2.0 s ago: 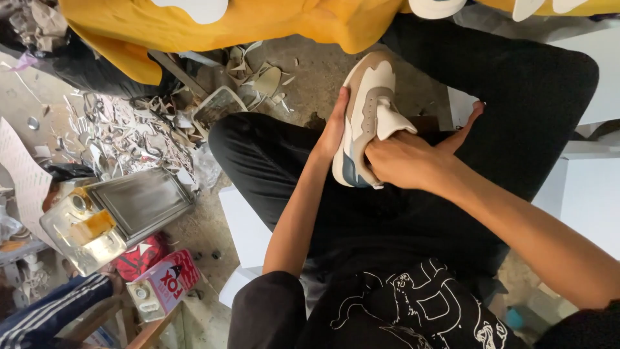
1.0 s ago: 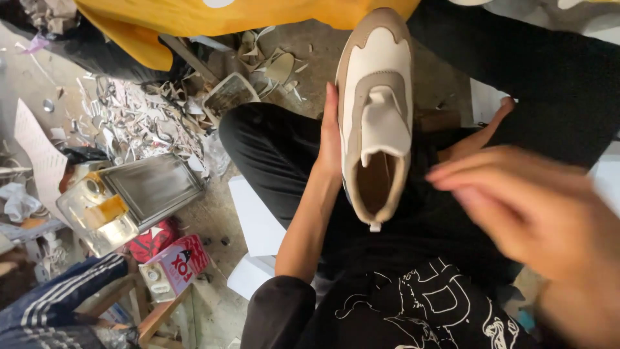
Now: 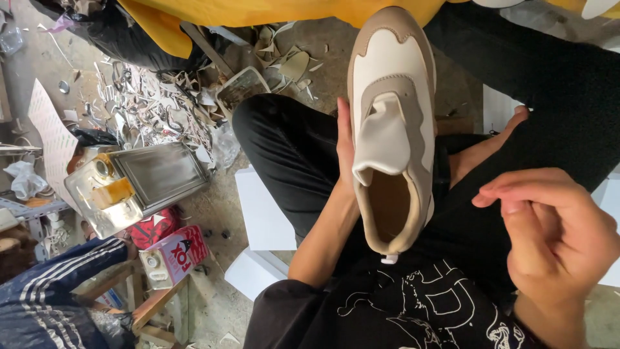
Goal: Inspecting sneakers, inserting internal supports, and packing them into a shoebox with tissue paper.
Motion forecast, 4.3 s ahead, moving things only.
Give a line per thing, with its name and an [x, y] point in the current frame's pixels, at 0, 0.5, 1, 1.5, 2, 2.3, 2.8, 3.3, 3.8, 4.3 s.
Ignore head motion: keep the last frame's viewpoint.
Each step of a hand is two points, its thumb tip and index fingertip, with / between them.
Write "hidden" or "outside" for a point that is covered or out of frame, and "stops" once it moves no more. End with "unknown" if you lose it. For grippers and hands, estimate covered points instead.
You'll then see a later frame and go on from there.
white and beige sneaker: [391, 131] [397, 120] [398, 123] [346, 117] [352, 107] [357, 108] [369, 105] [373, 105] [383, 108] [387, 110]
left hand: [344, 100]/[401, 95] [347, 96]/[399, 89] [342, 100]/[384, 86] [312, 130]/[332, 97] [329, 118]/[342, 93] [329, 113]/[339, 92] [335, 110]/[348, 88] [339, 100]/[357, 85] [349, 83]/[368, 83] [356, 90]/[371, 76]
right hand: [510, 190]/[505, 199] [491, 184]/[484, 186] [489, 173]/[487, 172] [390, 145]/[370, 133] [364, 111]/[357, 99] [389, 132]/[371, 110] [390, 142]/[379, 125] [393, 140]/[388, 129] [387, 140]/[388, 136] [393, 141]/[392, 132]

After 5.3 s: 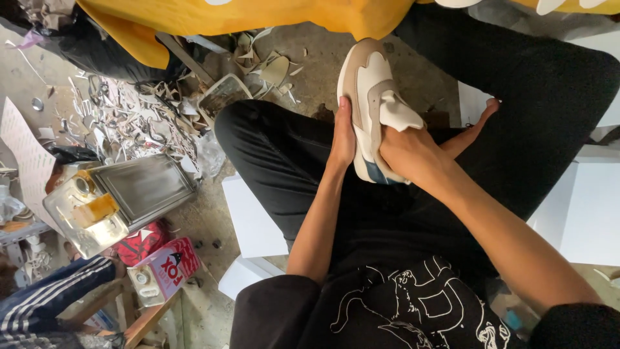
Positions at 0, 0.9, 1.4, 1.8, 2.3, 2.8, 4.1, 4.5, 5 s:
white and beige sneaker: [374, 111] [373, 111] [366, 118] [359, 124] [367, 129] [367, 114] [370, 135] [368, 165] [370, 154]
left hand: [351, 80]/[357, 76] [339, 88]/[357, 79] [323, 100]/[360, 86] [318, 108]/[355, 91] [323, 123]/[348, 96] [323, 98]/[351, 84] [377, 176]/[347, 122] [348, 177]/[371, 154] [377, 160]/[366, 138]
right hand: [373, 128]/[376, 138] [380, 174]/[385, 180] [462, 134]/[449, 127] [389, 154]/[391, 109] [415, 161]/[400, 139] [381, 162]/[410, 107] [386, 167]/[389, 134] [382, 205]/[381, 165] [382, 164]/[379, 140]

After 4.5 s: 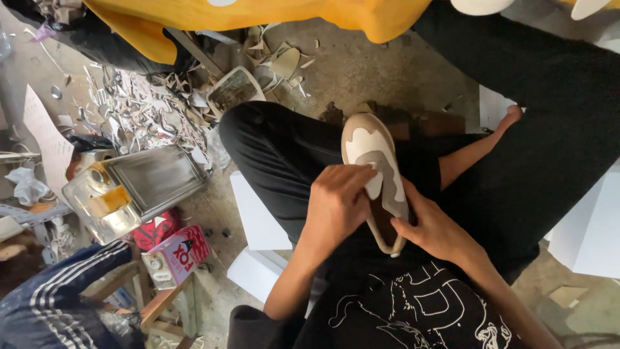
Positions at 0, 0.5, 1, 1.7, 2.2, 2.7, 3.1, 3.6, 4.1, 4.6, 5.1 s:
white and beige sneaker: [376, 180] [378, 169] [379, 169] [374, 168] [374, 166] [378, 167] [379, 166] [389, 165] stops
left hand: [354, 193]/[378, 171] [385, 175]/[374, 154] [366, 184]/[380, 164] [353, 172]/[354, 164] [368, 177]/[368, 161] [373, 171]/[378, 164] [343, 131]/[335, 106] [374, 113]/[367, 113] [366, 115]/[364, 115] stops
right hand: [389, 221]/[390, 177] [390, 180]/[388, 155] [404, 164]/[396, 154] [417, 182]/[413, 175] [378, 234]/[361, 225] [368, 234]/[354, 212] [388, 220]/[382, 207] [397, 178]/[396, 171] [385, 185]/[382, 175] [388, 175]/[387, 173] [384, 174]/[385, 180]

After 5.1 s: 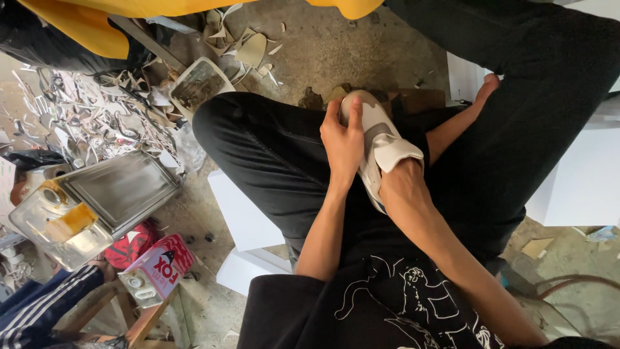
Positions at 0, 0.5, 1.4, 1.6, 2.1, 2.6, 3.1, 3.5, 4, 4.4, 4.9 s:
left hand: [355, 97]/[352, 99] [354, 98]/[350, 100] [355, 97]/[351, 99] [356, 97]/[351, 98] [359, 95]/[353, 94] [361, 96]/[353, 94] [363, 96]/[358, 94] [365, 95]/[358, 92] [364, 93]/[355, 91] [366, 91]/[356, 89] [372, 92]/[367, 92]
right hand: [379, 157]/[380, 163] [380, 161]/[379, 165] [392, 180]/[392, 192] [386, 165]/[385, 178] [399, 178]/[410, 189] [384, 177]/[394, 186] [379, 170]/[384, 166] [383, 174]/[388, 161] [373, 162]/[377, 145] [389, 171]/[390, 158] [392, 173]/[400, 176]

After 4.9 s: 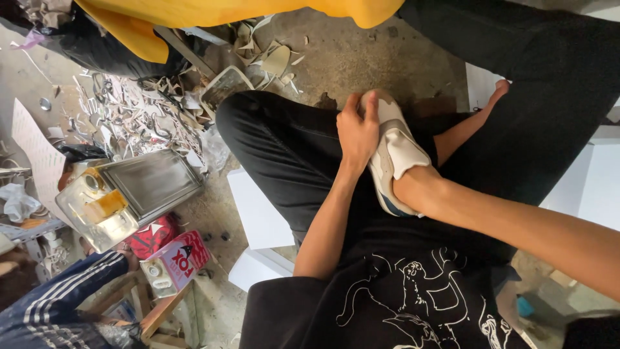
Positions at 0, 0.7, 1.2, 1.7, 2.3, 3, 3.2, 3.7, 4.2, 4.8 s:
white and beige sneaker: [395, 153] [396, 156] [396, 154] [391, 150] [386, 149] [393, 155] [400, 156] [426, 165] [461, 158] [431, 135]
left hand: [373, 94]/[371, 95] [379, 98]/[374, 98] [375, 97]/[374, 98] [370, 94]/[374, 95] [365, 98]/[373, 97] [361, 82]/[373, 94] [365, 78]/[378, 87] [383, 84]/[396, 79] [378, 218]/[380, 206] [421, 221]/[400, 228]
right hand: [395, 175]/[404, 179] [400, 195]/[416, 211] [422, 213]/[430, 226] [441, 165]/[425, 150] [414, 155]/[402, 142] [421, 177]/[399, 168] [446, 192]/[409, 174] [452, 227]/[455, 215] [452, 219]/[451, 205] [421, 183]/[412, 170]

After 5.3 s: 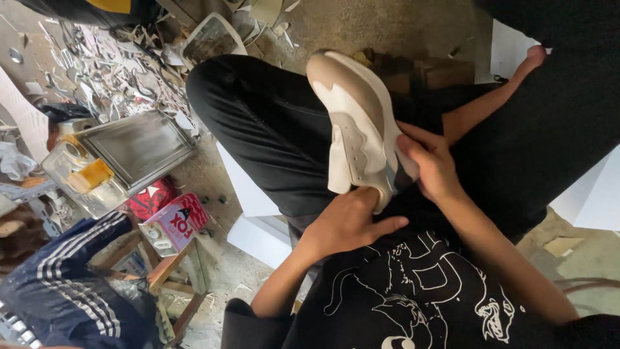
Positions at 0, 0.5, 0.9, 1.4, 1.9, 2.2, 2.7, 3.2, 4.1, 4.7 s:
white and beige sneaker: [360, 131] [386, 95] [371, 99] [365, 101] [369, 100] [381, 95] [388, 92] [377, 110] [369, 132] [369, 132]
left hand: [404, 226]/[369, 215] [367, 172]/[380, 139] [400, 170]/[376, 148] [406, 166]/[366, 178] [420, 172]/[387, 167] [421, 160]/[405, 156] [449, 162]/[418, 151] [399, 167]/[387, 164] [311, 34]/[312, 23] [306, 30]/[312, 23]
right hand: [395, 138]/[393, 123] [414, 118]/[399, 100] [396, 125]/[390, 106] [394, 121]/[385, 107] [401, 120]/[389, 109] [409, 137]/[399, 116] [397, 142]/[389, 137] [401, 137]/[401, 99] unknown

